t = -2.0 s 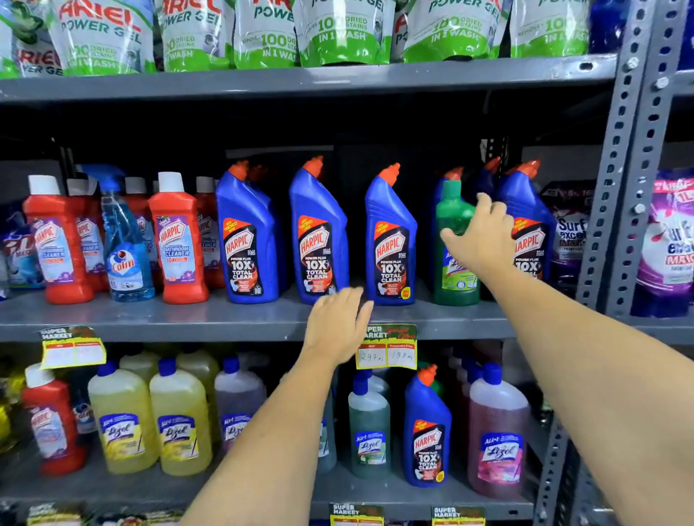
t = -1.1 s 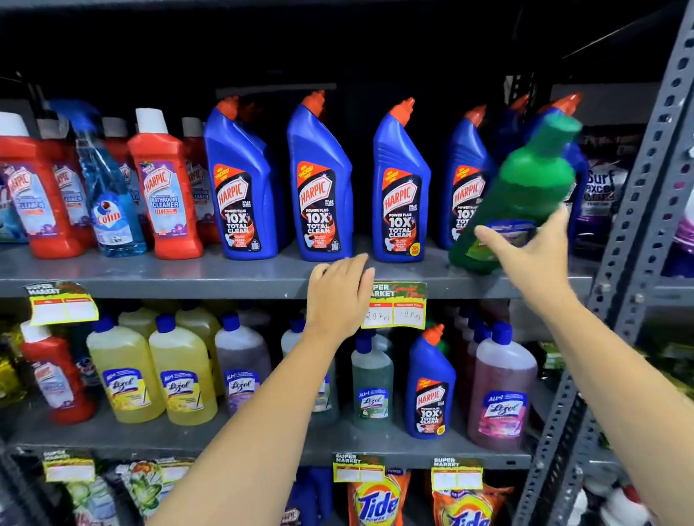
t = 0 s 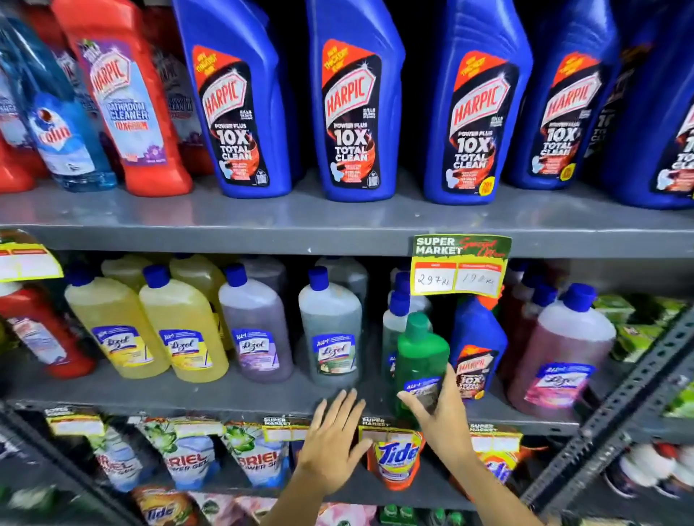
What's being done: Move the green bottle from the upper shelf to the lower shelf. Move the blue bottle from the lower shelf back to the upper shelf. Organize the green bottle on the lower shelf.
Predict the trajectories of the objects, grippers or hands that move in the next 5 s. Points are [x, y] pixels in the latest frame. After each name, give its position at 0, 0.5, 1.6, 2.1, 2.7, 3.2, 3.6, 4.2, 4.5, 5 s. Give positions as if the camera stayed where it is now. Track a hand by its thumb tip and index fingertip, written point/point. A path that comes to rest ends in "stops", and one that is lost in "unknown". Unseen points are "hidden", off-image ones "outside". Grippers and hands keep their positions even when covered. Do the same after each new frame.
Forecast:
green Lizol bottle: [420, 368] [418, 372] [418, 372] [418, 372] [418, 372] [418, 372] [418, 372] [418, 372] [420, 358] [446, 362]
blue Harpic toilet cleaner bottle: [476, 344] [475, 349] outside [654, 86] [625, 83] [617, 83] [623, 81] [602, 140] stops
left hand: [370, 438]/[359, 421] [369, 434]/[354, 418] [445, 231]/[418, 204] [446, 229]/[421, 205] [441, 228]/[418, 208] [442, 228]/[420, 206] [441, 229]/[422, 203] [393, 413]/[386, 376] [382, 436]/[368, 395] [376, 442]/[364, 411]
right hand: [401, 395]/[423, 363] [461, 379]/[513, 348] [653, 221]/outside [570, 146]/[684, 96] [527, 184]/[656, 110] [525, 185]/[640, 111] [526, 185]/[637, 116] [447, 357]/[474, 327] [396, 374]/[455, 331] [416, 379]/[481, 341]

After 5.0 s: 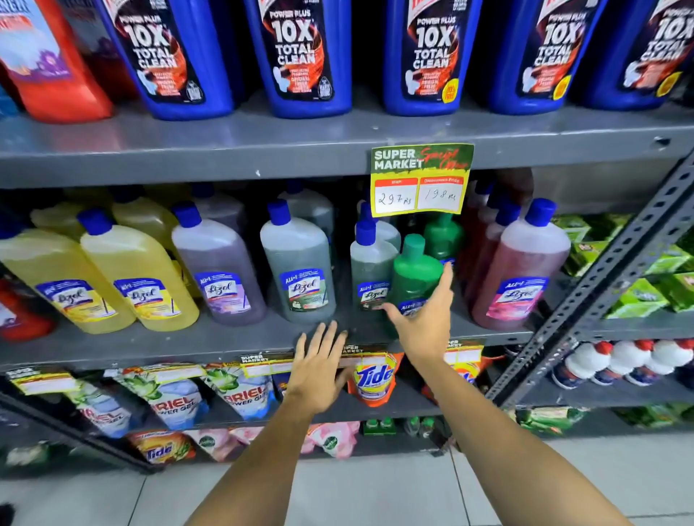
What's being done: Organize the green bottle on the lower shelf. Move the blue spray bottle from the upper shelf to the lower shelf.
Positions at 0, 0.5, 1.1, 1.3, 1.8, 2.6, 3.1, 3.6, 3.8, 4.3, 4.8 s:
green Lizol bottle: [413, 286] [453, 278] [441, 275] [441, 276] [442, 280] [442, 280] hidden hidden hidden hidden hidden
left hand: [350, 366]/[338, 340] [354, 362]/[341, 334] [354, 362]/[342, 328] [354, 361]/[342, 330] [351, 361]/[336, 326] outside outside outside outside outside outside
right hand: [384, 304]/[446, 263] [426, 295]/[487, 258] [411, 291]/[471, 254] [411, 291]/[472, 253] [417, 307]/[479, 285] [52, 38]/outside outside outside outside outside outside

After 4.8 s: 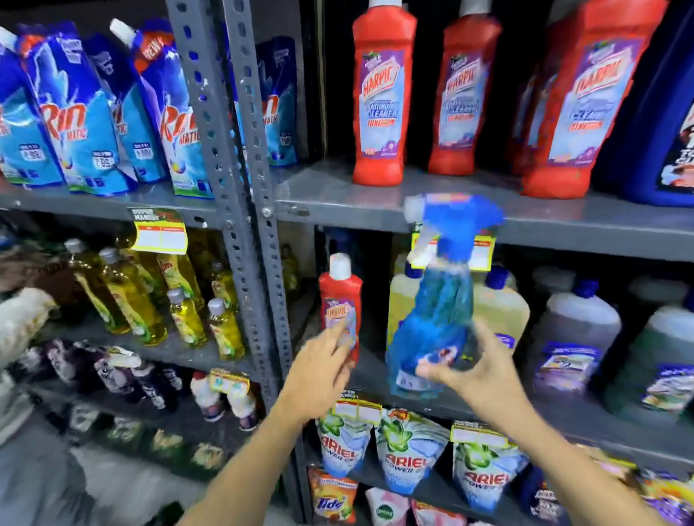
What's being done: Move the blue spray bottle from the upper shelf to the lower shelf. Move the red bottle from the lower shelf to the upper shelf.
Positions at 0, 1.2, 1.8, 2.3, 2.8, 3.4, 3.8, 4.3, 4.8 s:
blue Colin spray bottle: [436, 306] [422, 334] stops
red Harpic bathroom cleaner bottle: [340, 309] [340, 309] [339, 311] [447, 91] [478, 92] [471, 94] [467, 94] stops
left hand: [352, 362]/[353, 339] [358, 411]/[348, 374] [360, 416]/[349, 372] [351, 272]/[348, 240] [382, 201]/[370, 195] stops
right hand: [415, 375]/[437, 332] [386, 334]/[386, 330] [334, 320]/[347, 302] [415, 129]/[448, 98] [469, 79]/[489, 67] [449, 176]/[471, 147] [453, 171]/[470, 148] stops

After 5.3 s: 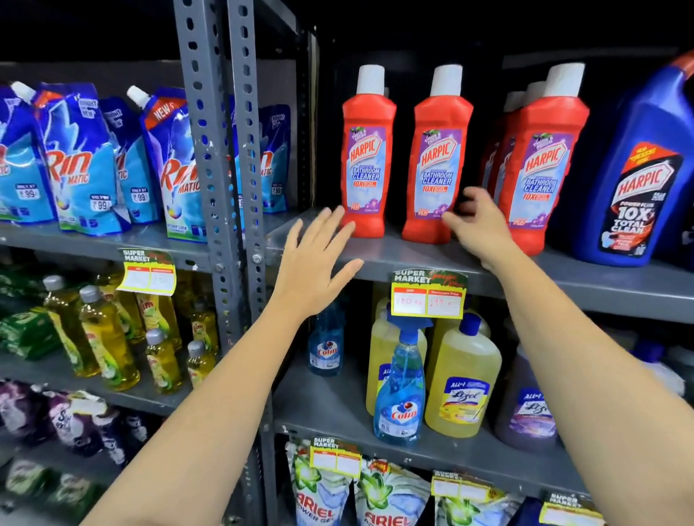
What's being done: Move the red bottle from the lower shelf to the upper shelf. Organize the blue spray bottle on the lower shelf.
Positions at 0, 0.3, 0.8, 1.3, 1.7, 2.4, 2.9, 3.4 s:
blue Colin spray bottle: [401, 385] [401, 385] [401, 380] [376, 375] [333, 358] [318, 351] stops
left hand: [356, 257]/[349, 224] [331, 406]/[331, 370] [327, 463]/[318, 428] [325, 467]/[319, 423] [323, 469]/[316, 422] stops
right hand: [444, 213]/[460, 192] [466, 328]/[464, 320] [395, 413]/[412, 383] [366, 408]/[388, 379] [328, 386]/[349, 366] [309, 379]/[332, 357] [310, 368]/[326, 344] [309, 368]/[328, 344]

